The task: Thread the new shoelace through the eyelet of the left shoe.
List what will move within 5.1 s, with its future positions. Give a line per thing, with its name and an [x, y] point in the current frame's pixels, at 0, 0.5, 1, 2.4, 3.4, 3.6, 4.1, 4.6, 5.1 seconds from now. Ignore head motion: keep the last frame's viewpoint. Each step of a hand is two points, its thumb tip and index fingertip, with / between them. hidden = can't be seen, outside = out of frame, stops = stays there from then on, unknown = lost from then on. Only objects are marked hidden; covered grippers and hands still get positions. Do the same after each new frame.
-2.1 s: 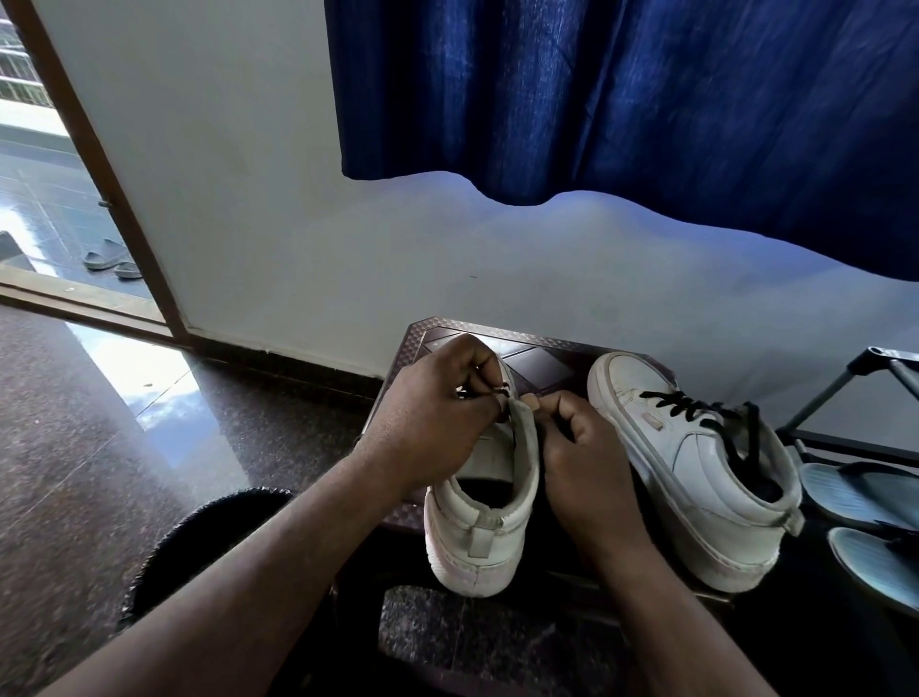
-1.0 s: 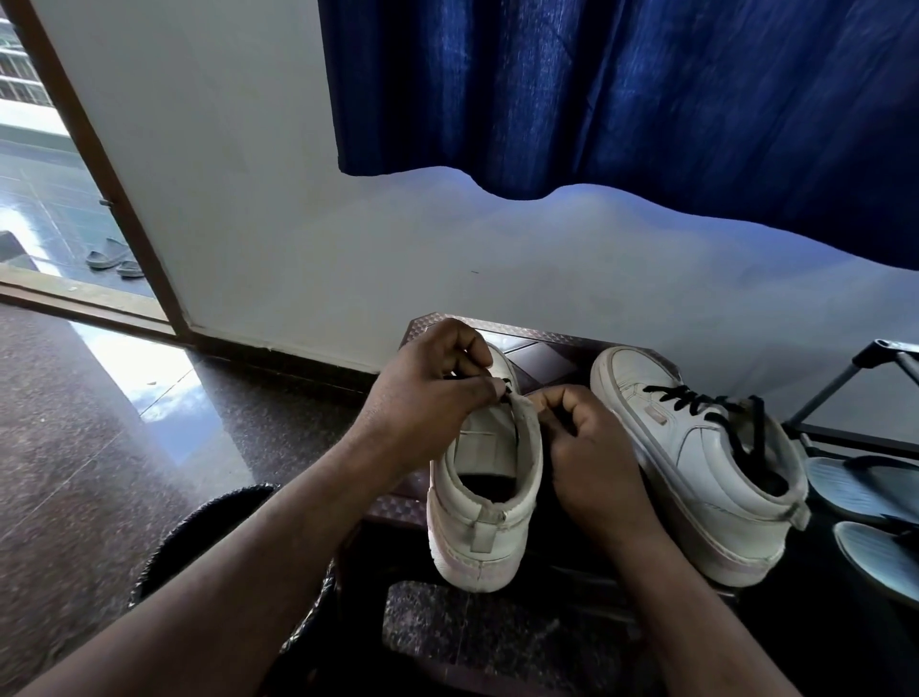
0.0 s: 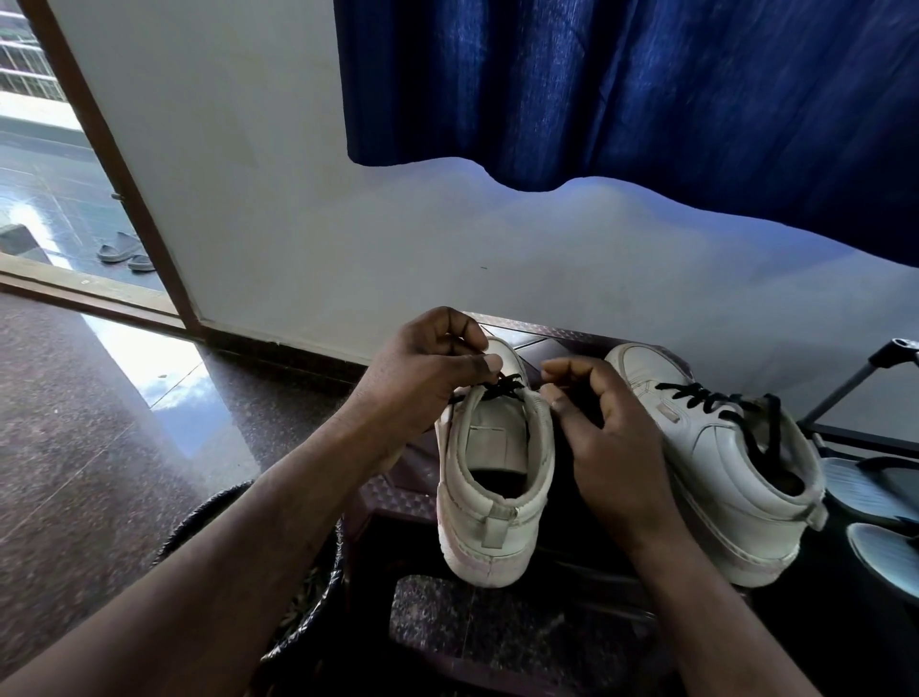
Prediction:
black shoelace: [505, 385] [507, 385] [499, 386] [500, 385] [601, 334] [590, 331] [567, 332] [546, 339] [527, 378]
left hand: [501, 363]/[483, 349] [492, 375]/[485, 362] [475, 384]/[461, 402] [439, 411]/[453, 397] [570, 341]/[577, 355] [547, 341]/[547, 355] [522, 330]/[522, 345] [445, 352]/[455, 360] [512, 383]/[467, 391]
right hand: [547, 390]/[544, 379] [549, 416]/[548, 429] [539, 397]/[532, 412] [608, 364]/[614, 340] [631, 344]/[634, 324] [649, 338]/[654, 319] [620, 349]/[619, 333] [663, 342]/[659, 317] [629, 330]/[625, 316]

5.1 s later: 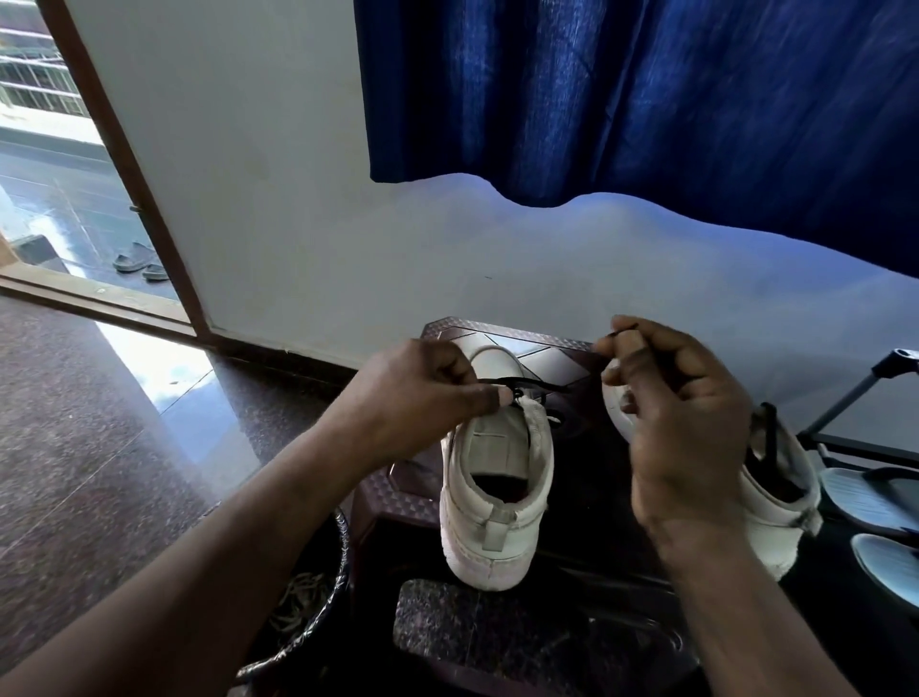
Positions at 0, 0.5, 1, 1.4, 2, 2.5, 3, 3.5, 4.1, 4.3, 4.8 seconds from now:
black shoelace: [528, 385] [485, 376] [485, 379] [483, 379] [474, 387] [478, 380] [501, 384] [499, 392] stops
left hand: [513, 391]/[471, 398] [465, 394]/[455, 413] [486, 395]/[457, 415] [457, 395]/[456, 408] [408, 386]/[416, 393] [463, 397]/[445, 420] [461, 402]/[448, 413] [412, 435]/[387, 444] [452, 403]/[439, 410] [472, 401]/[460, 411] [434, 425]/[425, 428]
right hand: [626, 340]/[623, 326] [491, 404]/[484, 387] [482, 402]/[503, 388] [467, 405]/[501, 396] [478, 389]/[497, 387] [492, 381]/[496, 378] [587, 327]/[582, 315] [552, 354]/[553, 337] [527, 371]/[536, 345] [531, 368]/[536, 346] [522, 378]/[532, 348]

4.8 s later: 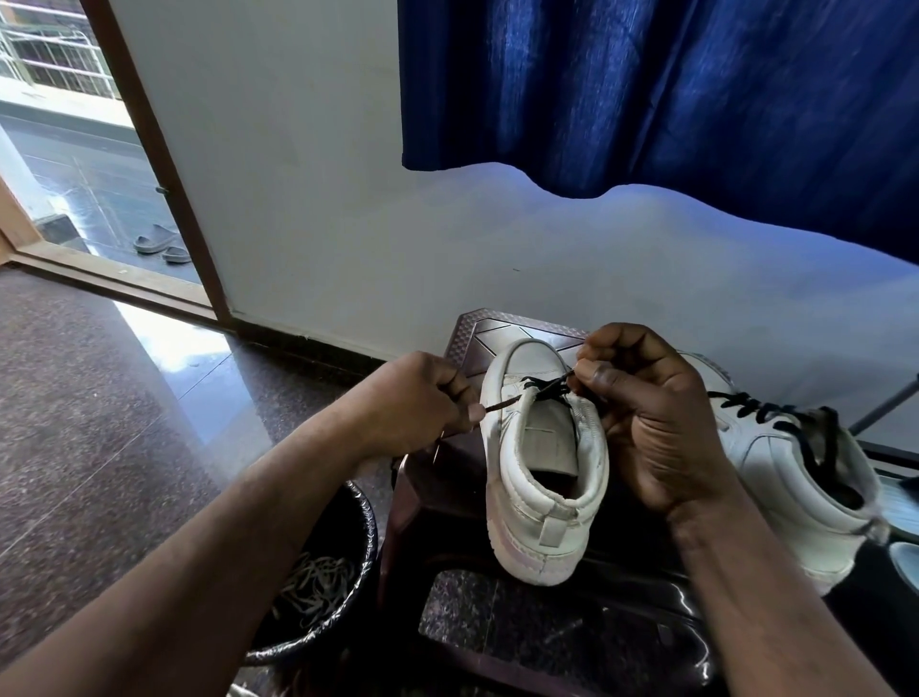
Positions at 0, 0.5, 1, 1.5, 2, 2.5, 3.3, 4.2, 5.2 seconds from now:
black shoelace: [546, 387] [543, 387] [538, 388] [536, 387] [520, 382] [565, 371] [554, 386] stops
left hand: [479, 418]/[471, 420] [505, 417]/[494, 428] [503, 415]/[494, 425] [495, 398]/[493, 416] [526, 342]/[522, 338] [544, 367]/[539, 375] [546, 345]/[545, 340] [525, 357]/[524, 325] [460, 396]/[471, 401]
right hand: [580, 374]/[591, 343] [565, 386]/[572, 355] [557, 399]/[552, 374] [569, 361]/[553, 360] [535, 374]/[524, 366] [652, 325]/[648, 321] [578, 359]/[590, 428] [610, 354]/[610, 375] [654, 351]/[650, 366]

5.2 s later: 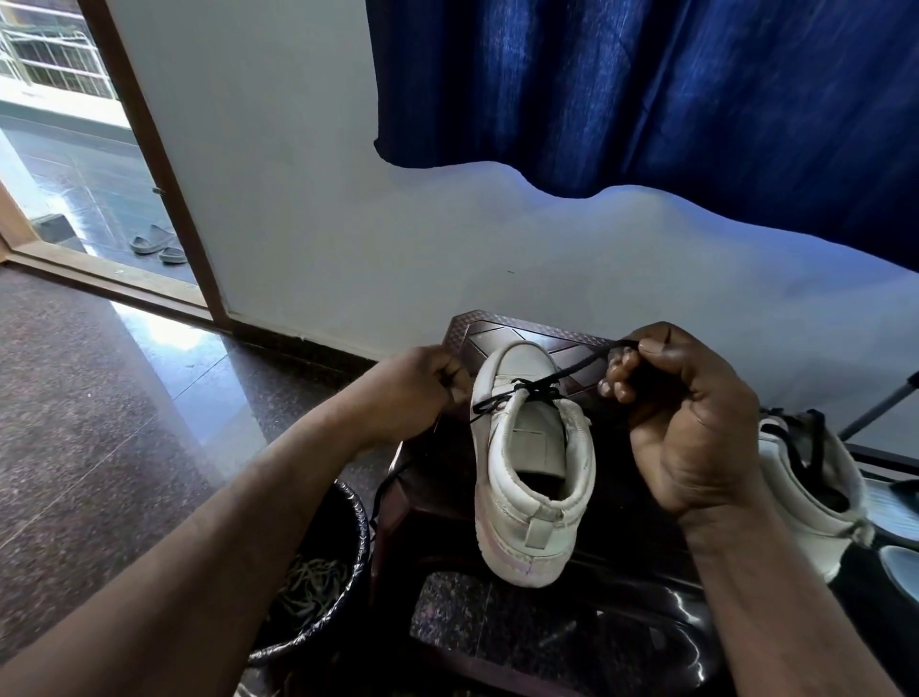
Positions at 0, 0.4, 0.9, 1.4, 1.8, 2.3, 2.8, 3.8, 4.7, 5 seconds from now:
left hand: [450, 397]/[461, 402] [559, 355]/[548, 370] [530, 346]/[527, 353] [547, 364]/[542, 368] [535, 366]/[542, 376] [570, 397]/[569, 402] [572, 413]/[570, 416] [567, 397]/[550, 413] [566, 390]/[564, 407] [564, 388]/[559, 407]
right hand: [642, 353]/[636, 367] [579, 357]/[568, 378] [573, 362]/[566, 384] [567, 367]/[570, 386] [540, 413]/[562, 397] [600, 415]/[594, 423] [599, 413]/[574, 425] [631, 384]/[620, 393] [591, 374]/[573, 411] [578, 379]/[554, 407]

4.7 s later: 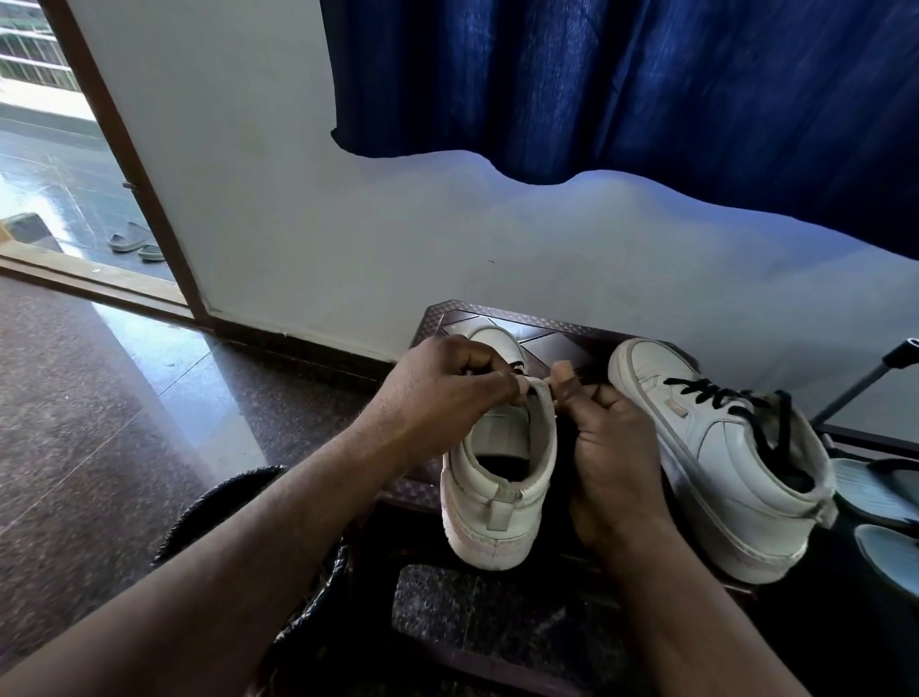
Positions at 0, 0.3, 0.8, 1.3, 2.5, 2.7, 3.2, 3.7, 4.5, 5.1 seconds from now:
black shoelace: [518, 368] [520, 368] [559, 386] [534, 382] [518, 375] [517, 374] [517, 373] [560, 413] [471, 378] [471, 378]
left hand: [529, 376]/[527, 395] [526, 375]/[523, 394] [533, 360]/[517, 386] [525, 352]/[516, 379] [511, 374]/[498, 384] [509, 373]/[497, 385] [514, 411]/[510, 408] [508, 405]/[511, 396] [475, 430]/[500, 371] [502, 366]/[482, 371]
right hand: [557, 360]/[542, 399] [542, 365]/[521, 395] [563, 364]/[548, 390] [603, 365]/[595, 379] [552, 366]/[544, 387] [552, 369]/[545, 387] [564, 362]/[559, 422] [582, 341]/[591, 463] [523, 369]/[548, 376] [515, 373]/[537, 376]

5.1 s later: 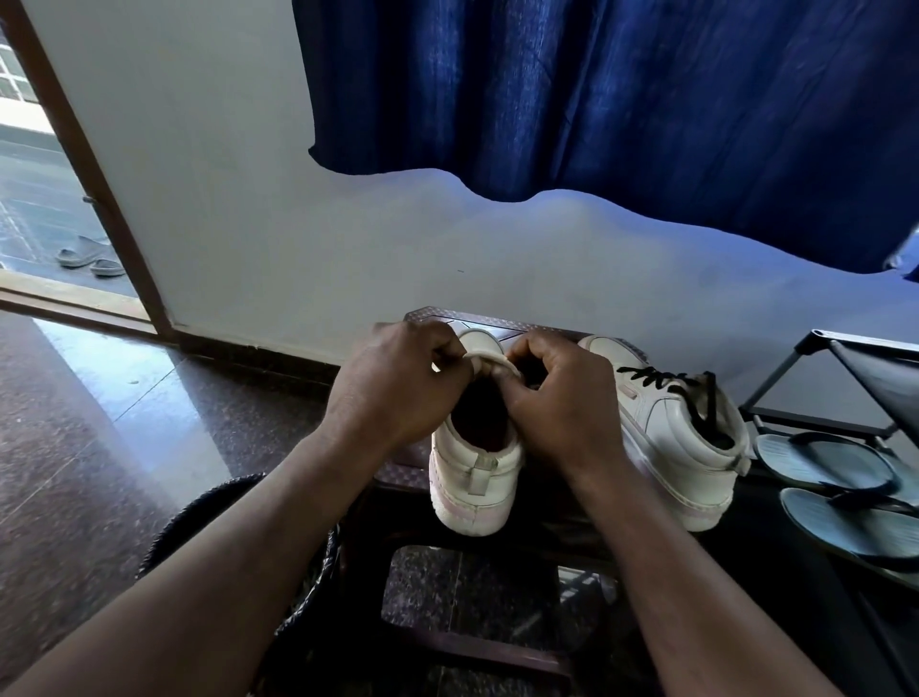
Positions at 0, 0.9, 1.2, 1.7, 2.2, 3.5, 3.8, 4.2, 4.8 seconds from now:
black shoelace: [457, 369] [457, 369] [457, 369] [457, 369] hidden [471, 361] [480, 367] [483, 369] [499, 316]
left hand: [481, 359]/[464, 365] [474, 371]/[461, 357] [470, 373]/[462, 358] [479, 366]/[458, 365] [472, 343]/[450, 357] [441, 358]/[441, 390] [429, 360]/[424, 390] [413, 352]/[419, 360] [523, 115]/[577, 128]
right hand: [492, 366]/[511, 368] [507, 365]/[506, 359] [520, 362]/[529, 362] [506, 357]/[519, 366] [496, 352]/[514, 375] [522, 352]/[537, 396] [531, 355]/[539, 394] [568, 363]/[561, 372] [660, 152]/[630, 157]

